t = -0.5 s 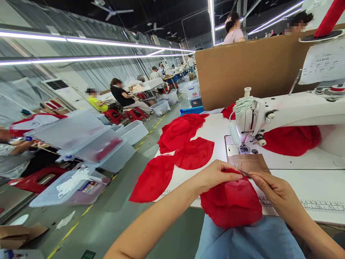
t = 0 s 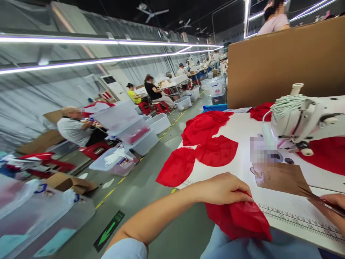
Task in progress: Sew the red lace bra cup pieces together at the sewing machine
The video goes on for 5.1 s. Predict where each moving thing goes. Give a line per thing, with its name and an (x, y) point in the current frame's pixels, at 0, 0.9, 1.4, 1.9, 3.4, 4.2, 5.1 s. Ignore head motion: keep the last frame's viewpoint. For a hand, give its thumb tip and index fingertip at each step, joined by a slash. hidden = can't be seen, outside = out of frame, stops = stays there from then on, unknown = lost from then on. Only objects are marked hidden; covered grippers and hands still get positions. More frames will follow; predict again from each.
red sheer lace cup piece: (240, 218) (238, 174) (243, 182) (252, 211) (249, 190) (240, 217) outside
red leaf-shaped fabric cup piece: (177, 167) (177, 167) (177, 167) (177, 167) (180, 165) (229, 213) outside
red-handled thread snips: (297, 188) (322, 193) stops
left hand: (257, 201)/(256, 209) (238, 150)/(249, 154) (227, 166)/(220, 167) (237, 181)/(231, 178) (188, 148)/(191, 147) (228, 189)/(218, 195) (315, 228)/(305, 210)

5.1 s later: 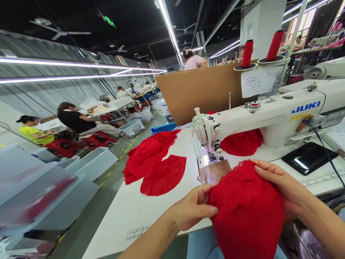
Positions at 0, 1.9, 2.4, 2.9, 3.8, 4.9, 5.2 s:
red sheer fabric cup piece: hidden hidden (137, 156) (122, 137) (170, 201) (183, 196) (182, 182)
left hand: (219, 212)/(225, 197) (173, 167)/(178, 163) (132, 161)/(130, 158) (97, 124)/(108, 121) (180, 176)/(177, 181) (179, 182)/(170, 184) (174, 172)/(177, 175)

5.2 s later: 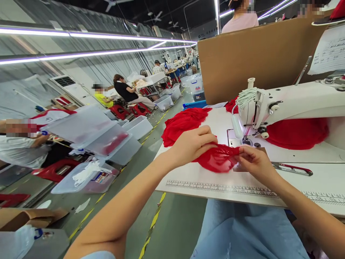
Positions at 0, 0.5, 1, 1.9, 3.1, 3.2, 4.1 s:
red sheer fabric cup piece: (218, 157) (230, 173) (234, 164) (232, 153) (232, 152) stops
left hand: (213, 146)/(214, 149) (230, 161)/(228, 161) (235, 150)/(240, 151) (235, 148)/(239, 145) (235, 146)/(239, 144) stops
right hand: (235, 155)/(230, 154) (256, 179)/(246, 173) (263, 164)/(252, 163) (256, 164)/(243, 161) (247, 166)/(241, 156) (247, 166)/(242, 155) (260, 158)/(249, 155)

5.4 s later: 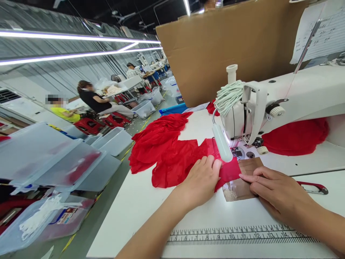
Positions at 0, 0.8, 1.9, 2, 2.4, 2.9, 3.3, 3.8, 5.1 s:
red sheer fabric cup piece: (218, 163) (211, 159) (211, 159) (210, 159) (209, 159) (209, 157) (208, 155) (210, 154) (220, 186)
left hand: (212, 176)/(216, 177) (231, 179)/(241, 171) (229, 177)/(233, 174) (229, 176)/(234, 172) (229, 176)/(234, 168) (228, 172)/(233, 161) (227, 168)/(232, 158) (202, 172)/(207, 173) (224, 175)/(238, 165)
right hand: (258, 186)/(250, 193) (257, 189)/(243, 192) (252, 178)/(240, 180) (252, 178)/(238, 177) (253, 176)/(238, 173) (252, 176)/(244, 179) (254, 175)/(244, 178) (256, 178)/(242, 178) (250, 185)/(242, 185)

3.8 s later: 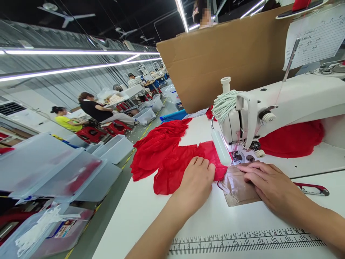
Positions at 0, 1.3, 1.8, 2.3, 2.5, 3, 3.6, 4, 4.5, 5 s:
red sheer fabric cup piece: (210, 158) (221, 190) (222, 190) (223, 189) (223, 188) (221, 184) (220, 180) (219, 176) (219, 174) (218, 170)
left hand: (203, 176)/(209, 178) (225, 179)/(238, 169) (231, 181)/(237, 171) (232, 179)/(237, 169) (231, 178)/(236, 168) (230, 176)/(233, 170) (227, 173)/(232, 164) (224, 169)/(229, 164) (224, 168)/(230, 162) (221, 165)/(226, 161)
right hand: (257, 181)/(243, 182) (251, 188)/(243, 188) (254, 188)/(244, 189) (253, 186)/(242, 186) (252, 183)/(241, 182) (253, 183)/(241, 180) (252, 182)/(239, 175) (250, 183)/(237, 174) (248, 185)/(235, 174) (248, 186)/(234, 173)

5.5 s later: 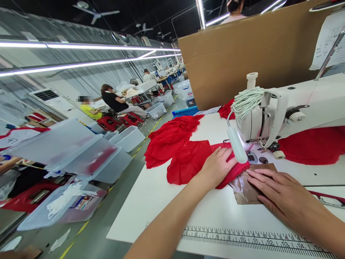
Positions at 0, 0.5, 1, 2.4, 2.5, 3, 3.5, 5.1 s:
red sheer fabric cup piece: (227, 166) (227, 179) (221, 224) (175, 179) stops
red sheer fabric cup piece: hidden hidden hidden (171, 134) (171, 134) (170, 139) (139, 150) (220, 202)
left hand: (233, 162)/(237, 157) (234, 184)/(242, 174) outside/(203, 243) (172, 138)/(172, 135) (171, 135)/(172, 135) (169, 129)/(167, 129) (139, 118)/(141, 128) (204, 191)/(211, 171)
right hand: (260, 192)/(247, 179) (264, 196)/(250, 182) (258, 237)/(244, 229) (189, 178)/(181, 178) (191, 177)/(180, 177) (192, 176)/(182, 177) (186, 178)/(179, 169) (239, 211)/(231, 184)

